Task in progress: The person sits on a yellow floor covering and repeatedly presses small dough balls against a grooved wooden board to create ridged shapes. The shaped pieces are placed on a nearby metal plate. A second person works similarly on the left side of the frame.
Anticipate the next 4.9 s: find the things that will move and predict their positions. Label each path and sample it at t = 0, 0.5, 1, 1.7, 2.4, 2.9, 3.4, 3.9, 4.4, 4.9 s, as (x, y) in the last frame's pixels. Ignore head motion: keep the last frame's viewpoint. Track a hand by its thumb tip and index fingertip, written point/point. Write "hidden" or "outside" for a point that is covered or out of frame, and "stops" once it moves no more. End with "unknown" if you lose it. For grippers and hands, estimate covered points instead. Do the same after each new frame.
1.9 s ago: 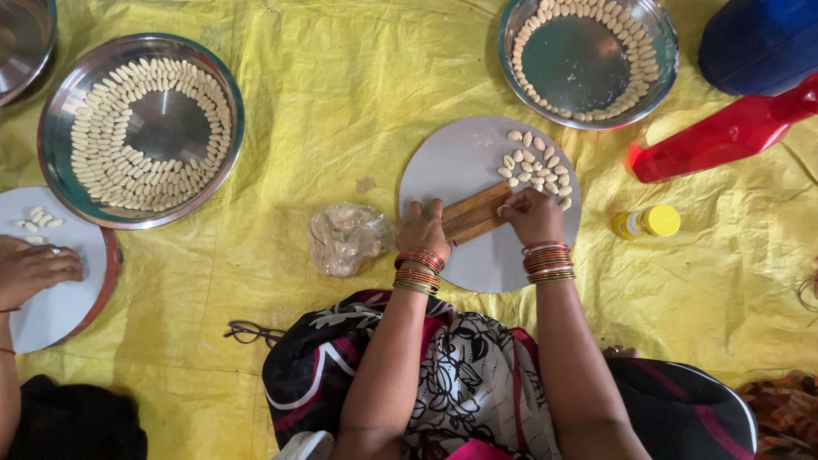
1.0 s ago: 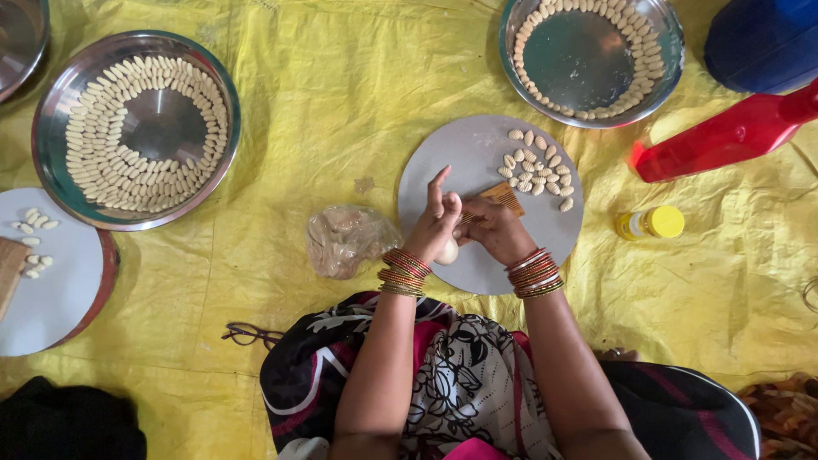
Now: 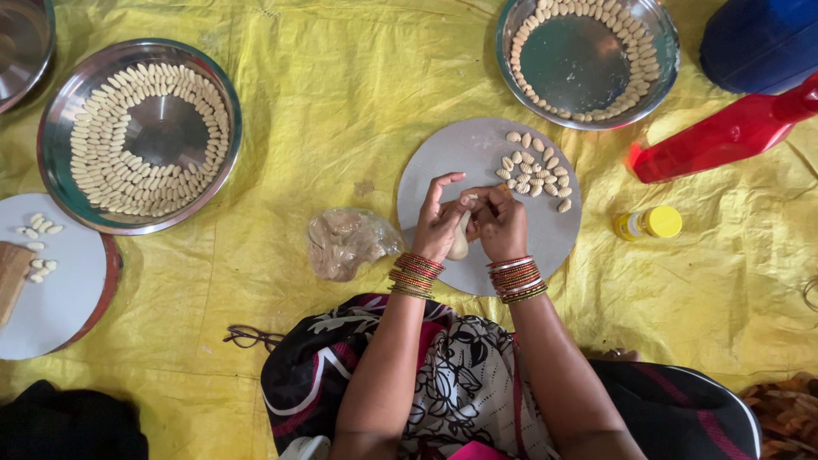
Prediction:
small dough piece: hidden (500, 189) (505, 186) (478, 203) (477, 212) (513, 189) (510, 189) (514, 189) (510, 193) (463, 224)
left hand: (469, 198)/(463, 176) (464, 225)/(467, 191) (449, 188)/(458, 216) (462, 200)/(474, 212) (469, 209)/(471, 217) (458, 207)/(460, 213) (454, 200)/(449, 213) (449, 209)/(443, 197) (466, 240)/(440, 220) (451, 241)/(442, 206)
right hand: (474, 204)/(465, 197) (509, 194)/(501, 179) (519, 184)/(510, 182) (482, 201)/(477, 199) (475, 217)/(474, 208) (514, 192)/(515, 182) (511, 189)/(510, 183) (523, 178)/(509, 184) (512, 191)/(505, 190) (469, 222)/(468, 215)

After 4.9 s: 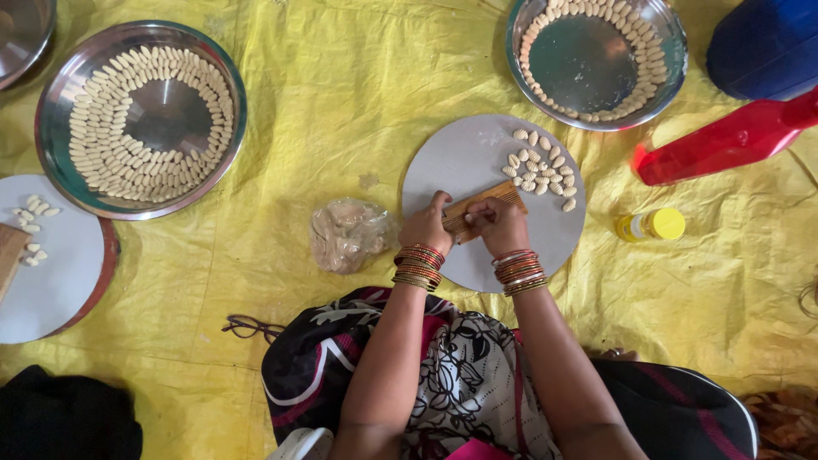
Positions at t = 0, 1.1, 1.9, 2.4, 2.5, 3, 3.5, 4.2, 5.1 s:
large dough lump: hidden hidden hidden hidden hidden hidden (436, 237) (445, 240) (461, 243)
small dough piece: (469, 218) (483, 211) (496, 207) (485, 212) (487, 210) (551, 199) (558, 201) stops
left hand: (454, 237)/(446, 201) (454, 236)/(443, 206) (452, 236)/(444, 205) (454, 235)/(444, 204) (454, 236)/(443, 206) (471, 214)/(441, 195) (425, 174)/(441, 186) (456, 182)/(446, 160) (474, 209)/(466, 176)
right hand: (473, 218)/(472, 211) (486, 211)/(491, 204) (501, 206)/(509, 204) (485, 207)/(499, 199) (487, 208)/(498, 203) (550, 197)/(554, 190) (441, 234)/(436, 195) (459, 223)/(454, 212) (499, 202)/(486, 188)

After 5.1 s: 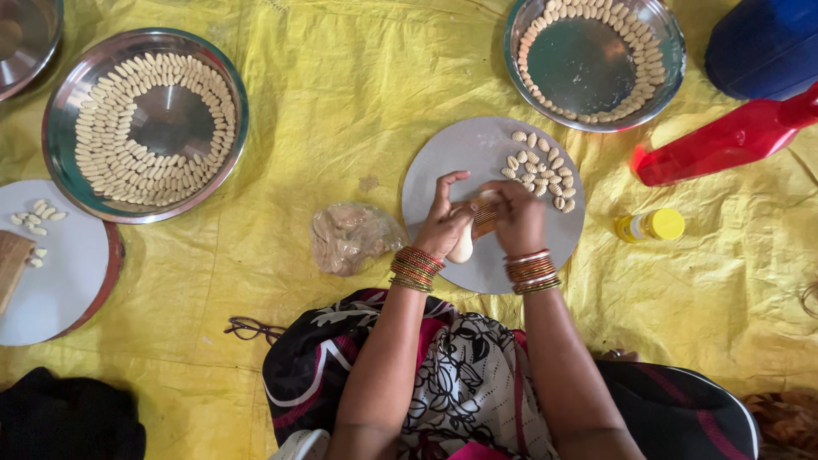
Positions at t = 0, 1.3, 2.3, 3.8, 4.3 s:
small dough piece: (488, 194) (516, 194) (468, 213) (497, 204) (503, 204)
left hand: (474, 210)/(465, 177) (446, 232)/(434, 209) stops
right hand: (499, 204)/(485, 190) (517, 190)/(510, 185) (470, 213)/(473, 205) (504, 204)/(512, 199) (518, 205)/(519, 203)

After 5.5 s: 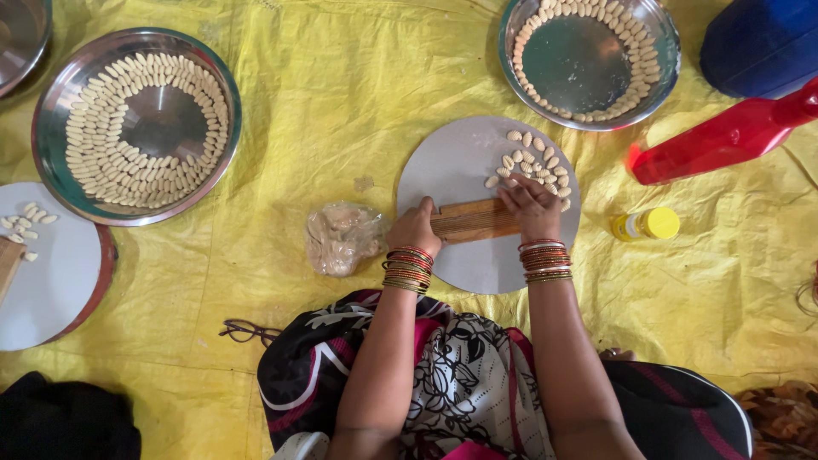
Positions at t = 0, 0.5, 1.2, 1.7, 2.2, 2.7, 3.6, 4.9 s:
large dough lump: hidden (437, 248) (444, 244) (453, 239) (449, 241) hidden hidden hidden
small dough piece: hidden hidden hidden hidden (516, 189) (519, 190) (493, 214) (472, 221)
left hand: (436, 238)/(429, 208) (441, 190)/(444, 183) (451, 199)/(447, 188) (452, 200)/(437, 189) (451, 201)/(441, 180) (445, 249)/(435, 212) (439, 244)/(434, 212) (428, 237)/(432, 209)
right hand: (515, 183)/(511, 177) (451, 230)/(440, 216) (455, 224)/(454, 212) (458, 212)/(461, 207) (523, 196)/(515, 180) (527, 181)/(514, 190) (493, 210)/(491, 202) (477, 220)/(482, 215)

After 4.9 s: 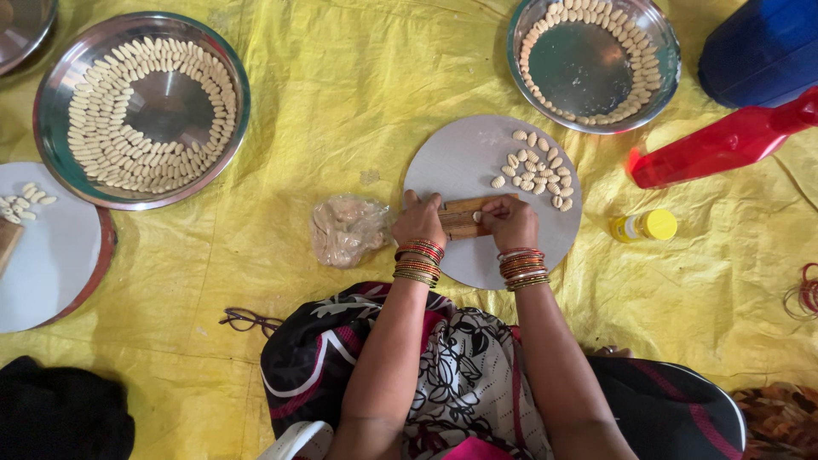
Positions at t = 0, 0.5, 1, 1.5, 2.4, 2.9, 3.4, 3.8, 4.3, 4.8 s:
small dough piece: (477, 216) (488, 215) (496, 214) (485, 213) (483, 189) (482, 175) stops
small dough piece: hidden hidden hidden hidden hidden hidden hidden hidden (479, 195) (520, 184)
left hand: (432, 231)/(437, 203) (433, 233)/(435, 203) (436, 235)/(436, 205) (433, 231)/(437, 200) (430, 227)/(435, 203) (462, 185)/(437, 163) (460, 183)/(471, 186) (470, 191)/(472, 180) (474, 203)/(460, 178) (475, 206)/(478, 187)
right hand: (481, 215)/(486, 210) (491, 214)/(500, 211) (504, 216)/(515, 215) (486, 215)/(506, 210) (508, 212)/(512, 208) (467, 218)/(463, 199) (464, 221)/(461, 208) (473, 211)/(474, 198) (480, 201)/(479, 190) (530, 188)/(524, 174)

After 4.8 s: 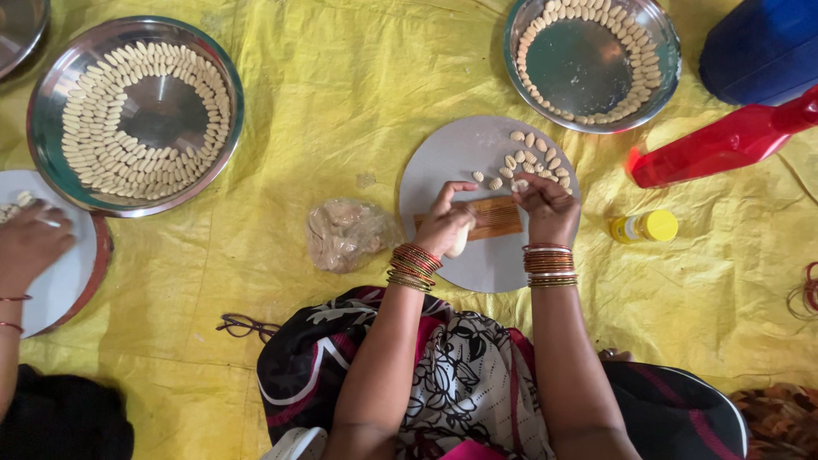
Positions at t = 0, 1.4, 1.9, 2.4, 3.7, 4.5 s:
left hand: (473, 208)/(477, 189) (459, 197)/(452, 211) (459, 200)/(454, 213) (460, 201)/(453, 214) (443, 237)/(428, 210) (440, 236)/(429, 210)
right hand: (529, 190)/(523, 175) (518, 193)/(511, 180) (530, 179)/(517, 194) (539, 173)/(518, 202) (508, 192)/(510, 186) (517, 189)/(512, 190)

